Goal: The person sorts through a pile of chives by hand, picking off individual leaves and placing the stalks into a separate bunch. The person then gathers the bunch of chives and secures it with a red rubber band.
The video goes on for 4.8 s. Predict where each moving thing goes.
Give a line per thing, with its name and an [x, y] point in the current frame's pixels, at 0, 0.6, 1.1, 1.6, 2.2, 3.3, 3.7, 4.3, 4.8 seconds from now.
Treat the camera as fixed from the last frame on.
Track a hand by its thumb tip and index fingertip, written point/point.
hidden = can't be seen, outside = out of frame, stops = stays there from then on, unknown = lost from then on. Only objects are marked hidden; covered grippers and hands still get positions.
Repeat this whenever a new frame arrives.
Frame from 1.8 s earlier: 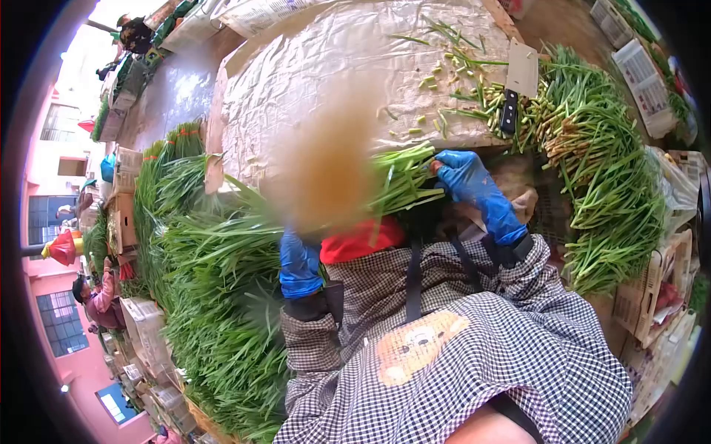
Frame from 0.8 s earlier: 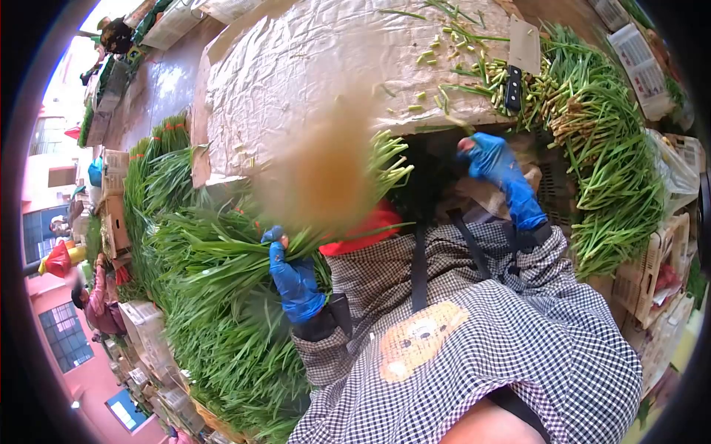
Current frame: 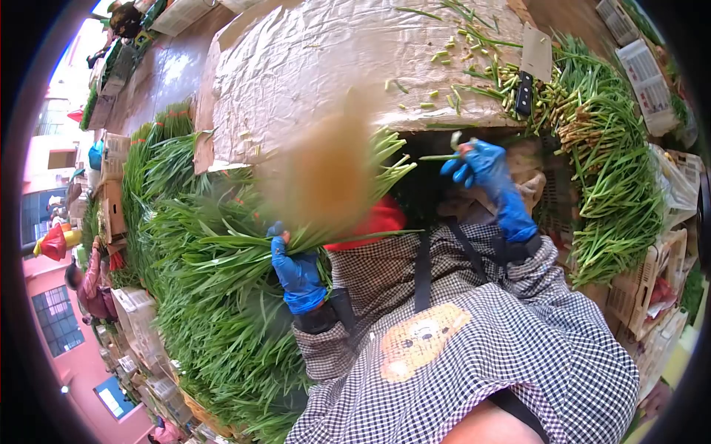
bunch of green chives: [311, 231] [312, 238] [316, 241] [314, 241] [320, 242] [303, 251] [294, 255] [247, 238] [338, 85]
left hand: [281, 235]/[275, 223] [282, 252]/[270, 247] [283, 253]/[278, 251] [290, 252]/[280, 247] [283, 255]/[278, 253] [272, 250]/[280, 237] [252, 261]/[253, 238] [207, 234]/[208, 210] [348, 126]/[328, 85]
right hand: [462, 146]/[454, 154] [432, 177]/[440, 179] [391, 177]/[387, 162] [386, 178]/[384, 168] [420, 149]/[423, 149] [391, 203]/[395, 193] [401, 180]/[407, 180] [447, 177]/[447, 155] [342, 139]/[342, 96]

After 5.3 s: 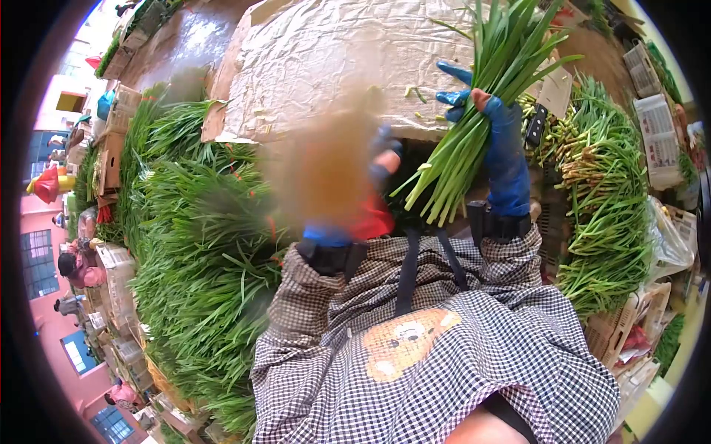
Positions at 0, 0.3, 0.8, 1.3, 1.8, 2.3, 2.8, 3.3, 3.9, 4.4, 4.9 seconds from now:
bunch of green chives: [480, 111] [469, 99] [493, 101] [518, 105] [551, 106] [478, 87] [429, 105] [427, 110] [430, 116] [426, 113] [423, 108]
left hand: [386, 157]/[381, 131] [412, 175]/[419, 165] [400, 183]/[401, 177] [386, 188]/[380, 187] [381, 144]/[372, 113] [448, 161]/[458, 151] [447, 175]/[452, 172] [441, 177]/[446, 179] [427, 167]/[443, 166] [429, 165]/[441, 165] [438, 165]/[437, 159]
right hand: [481, 94]/[469, 97] [466, 84]/[452, 83] [494, 84]/[481, 92] [529, 86]/[519, 88] [557, 86]/[549, 86] [485, 65]/[463, 79] [468, 142]/[469, 146] [463, 149]/[466, 160] [456, 134]/[461, 149] [453, 137]/[455, 150] [470, 170]/[475, 178]

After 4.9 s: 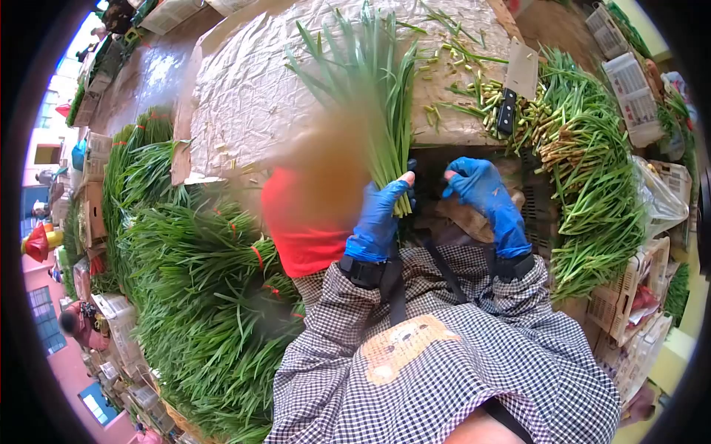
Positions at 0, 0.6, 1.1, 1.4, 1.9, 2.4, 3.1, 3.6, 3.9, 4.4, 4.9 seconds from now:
bunch of green chives: [383, 117] [385, 115] [390, 123] [394, 121] [393, 117] [394, 115] [390, 119] [395, 116] [393, 109] [401, 110] [381, 117]
single chive leaf: hidden hidden hidden hidden hidden hidden hidden [430, 139] [492, 119] hidden hidden
left hand: [408, 174]/[407, 168] [393, 180]/[407, 170] [387, 182]/[413, 170] [386, 180]/[415, 171] [400, 186]/[414, 174] [397, 181]/[407, 171] [414, 186]/[413, 174] [412, 180]/[420, 177] [406, 173]/[416, 171] [409, 183]/[412, 180] [383, 190]/[390, 190]
right hand: [443, 173]/[450, 180] [411, 162]/[420, 176] [419, 161]/[426, 173] [423, 161]/[423, 170] [414, 166]/[418, 172] [422, 161]/[424, 166] [412, 164]/[422, 174] [425, 171]/[434, 178] [467, 149]/[470, 173] [449, 155]/[450, 162] [388, 112]/[400, 110]

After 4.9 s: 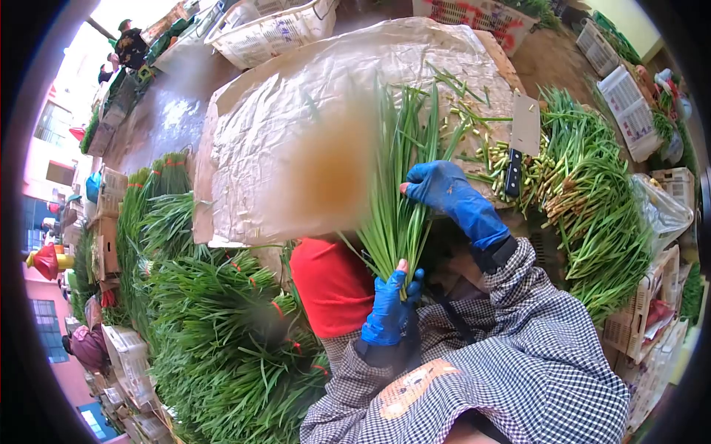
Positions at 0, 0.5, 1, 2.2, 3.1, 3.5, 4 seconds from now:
bunch of green chives: [398, 194] [402, 200] [414, 199] [420, 201] [424, 203] [418, 203] [404, 210]
left hand: [402, 263]/[408, 262] [417, 273]/[421, 271] [419, 281]/[422, 278] [419, 279]/[422, 280] [415, 284]/[415, 279] stops
right hand: [404, 189]/[415, 185] [396, 163]/[403, 153] [441, 141]/[435, 135] [461, 141]/[444, 132] [509, 140]/[501, 134] [513, 195]/[513, 181] [390, 196]/[403, 194]

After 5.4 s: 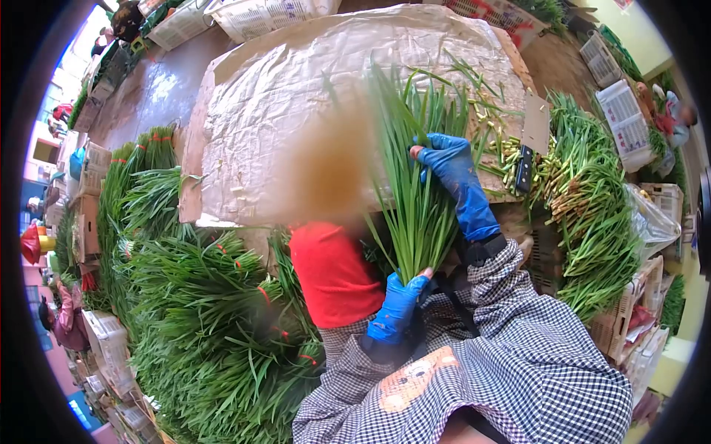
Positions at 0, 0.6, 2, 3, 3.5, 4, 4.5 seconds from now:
bunch of green chives: [418, 186] [423, 192] [439, 174] [433, 170] [421, 170] [413, 163] [426, 164]
left hand: [428, 271]/[428, 266] [430, 271]/[430, 268] [426, 227]/[452, 223] [425, 227]/[433, 222] [401, 227]/[429, 221] [399, 227]/[428, 221] [420, 229]/[436, 223]
right hand: [413, 149]/[413, 146] [438, 138]/[429, 138] [447, 215]/[450, 228] [457, 231]/[460, 230] [422, 201]/[431, 192] [408, 175]/[423, 171] [468, 196]/[473, 211]

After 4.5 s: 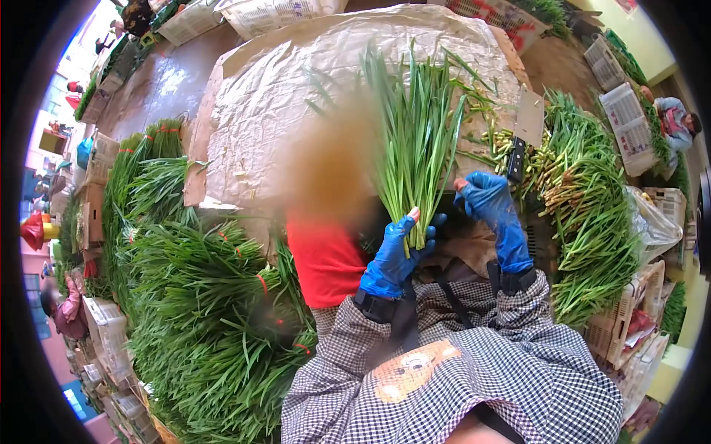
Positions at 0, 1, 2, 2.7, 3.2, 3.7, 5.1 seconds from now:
bunch of green chives: [416, 150] [413, 160] [408, 160] [347, 58] [341, 96] [333, 92] [306, 111]
left hand: [409, 212]/[426, 207] [399, 214]/[421, 207] [412, 208]/[429, 212] [360, 125]/[356, 121] [273, 171]/[253, 137] [301, 158]/[266, 119] [275, 143]/[269, 123]
right hand: [456, 180]/[461, 196] [417, 200]/[417, 198] [414, 228]/[414, 224] [446, 252]/[450, 244] [421, 238]/[423, 235] [405, 230]/[407, 227] [311, 139]/[306, 126]

